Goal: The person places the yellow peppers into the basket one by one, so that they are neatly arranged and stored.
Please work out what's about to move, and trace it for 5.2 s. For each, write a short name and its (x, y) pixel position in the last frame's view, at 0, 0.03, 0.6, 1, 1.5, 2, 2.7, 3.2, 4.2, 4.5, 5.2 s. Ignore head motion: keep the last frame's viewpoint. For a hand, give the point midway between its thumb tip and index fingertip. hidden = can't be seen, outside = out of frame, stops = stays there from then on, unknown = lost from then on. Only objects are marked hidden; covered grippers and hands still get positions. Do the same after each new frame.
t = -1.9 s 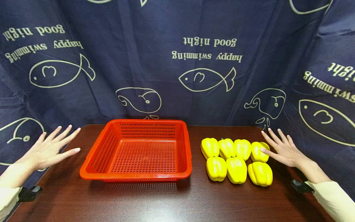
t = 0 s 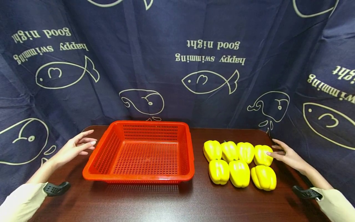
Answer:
yellow bell pepper: (263, 155) (263, 155) (263, 155) (263, 155) (263, 155) (263, 156) (265, 153) (265, 151) (259, 141) (251, 139) (234, 134)
left hand: (93, 137) (93, 137) (97, 137) (100, 139) stops
right hand: (273, 148) (273, 148) (271, 152) (271, 153) (269, 154) (267, 155) (268, 153) (270, 148) (263, 137) (255, 135) (237, 130)

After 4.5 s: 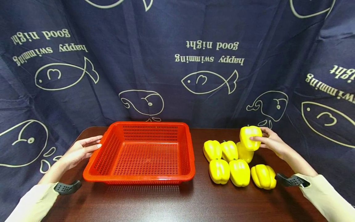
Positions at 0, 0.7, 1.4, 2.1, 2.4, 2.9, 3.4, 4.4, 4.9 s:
yellow bell pepper: (251, 138) (234, 134) (214, 131) (196, 128) (188, 129) (174, 129) (160, 131) (143, 129) (137, 133)
right hand: (255, 134) (237, 130) (218, 126) (200, 124) (192, 124) (177, 125) (163, 126) (146, 125) (138, 129)

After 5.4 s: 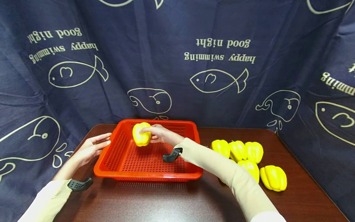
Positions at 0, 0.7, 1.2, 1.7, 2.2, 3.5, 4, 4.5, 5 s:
yellow bell pepper: (142, 134) (137, 137) (136, 138) (135, 140) stops
right hand: (141, 132) (136, 135) (137, 137) (135, 140) (133, 140) (137, 138) (138, 134) (143, 131) (150, 132)

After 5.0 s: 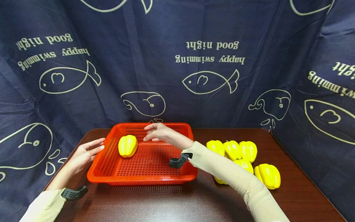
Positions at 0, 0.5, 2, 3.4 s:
right hand: (143, 135) (153, 133) (198, 138) (245, 144)

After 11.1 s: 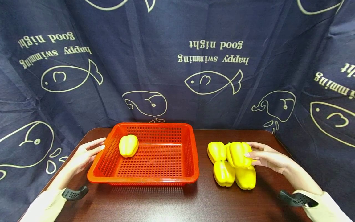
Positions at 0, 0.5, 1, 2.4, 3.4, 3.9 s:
yellow bell pepper: (239, 155) (228, 151) (214, 143) (178, 127) (158, 126) (152, 128)
right hand: (247, 152) (234, 147) (220, 140) (184, 123) (162, 122) (155, 124)

